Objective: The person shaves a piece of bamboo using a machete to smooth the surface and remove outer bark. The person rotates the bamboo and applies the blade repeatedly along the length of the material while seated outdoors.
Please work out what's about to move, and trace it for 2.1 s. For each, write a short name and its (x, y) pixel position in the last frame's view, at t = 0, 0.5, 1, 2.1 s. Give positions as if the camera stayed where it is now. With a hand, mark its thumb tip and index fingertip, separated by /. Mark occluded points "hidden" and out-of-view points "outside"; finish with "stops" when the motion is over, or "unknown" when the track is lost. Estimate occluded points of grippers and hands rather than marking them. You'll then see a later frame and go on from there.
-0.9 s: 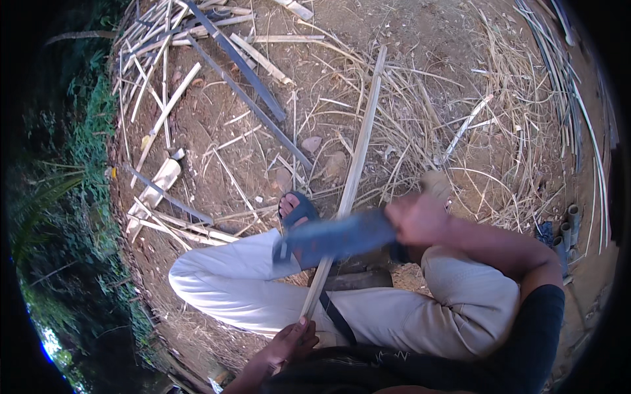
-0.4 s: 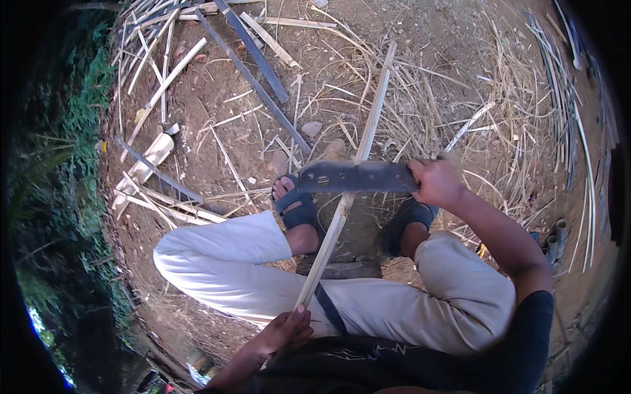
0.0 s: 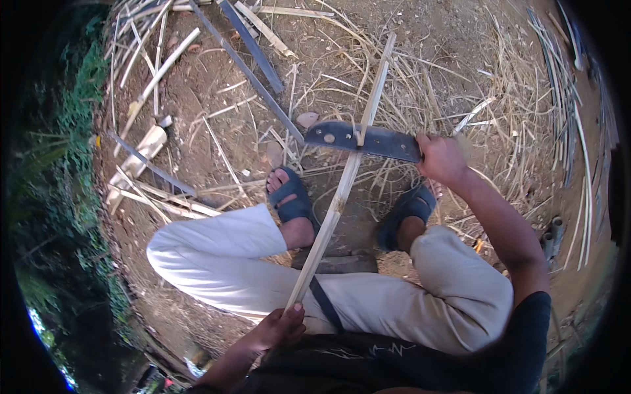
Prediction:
dark-bladed machete: (380, 144) (397, 103) (396, 85) (381, 106)
long pale bamboo strip: (343, 190) (339, 178) (338, 167) (333, 162)
left hand: (302, 302)/(298, 324) (295, 302)/(287, 322) (293, 303)/(291, 317) (281, 307)/(280, 318)
right hand: (413, 174)/(417, 160) (427, 126)/(431, 118) (421, 110)/(426, 106) (414, 112)/(418, 108)

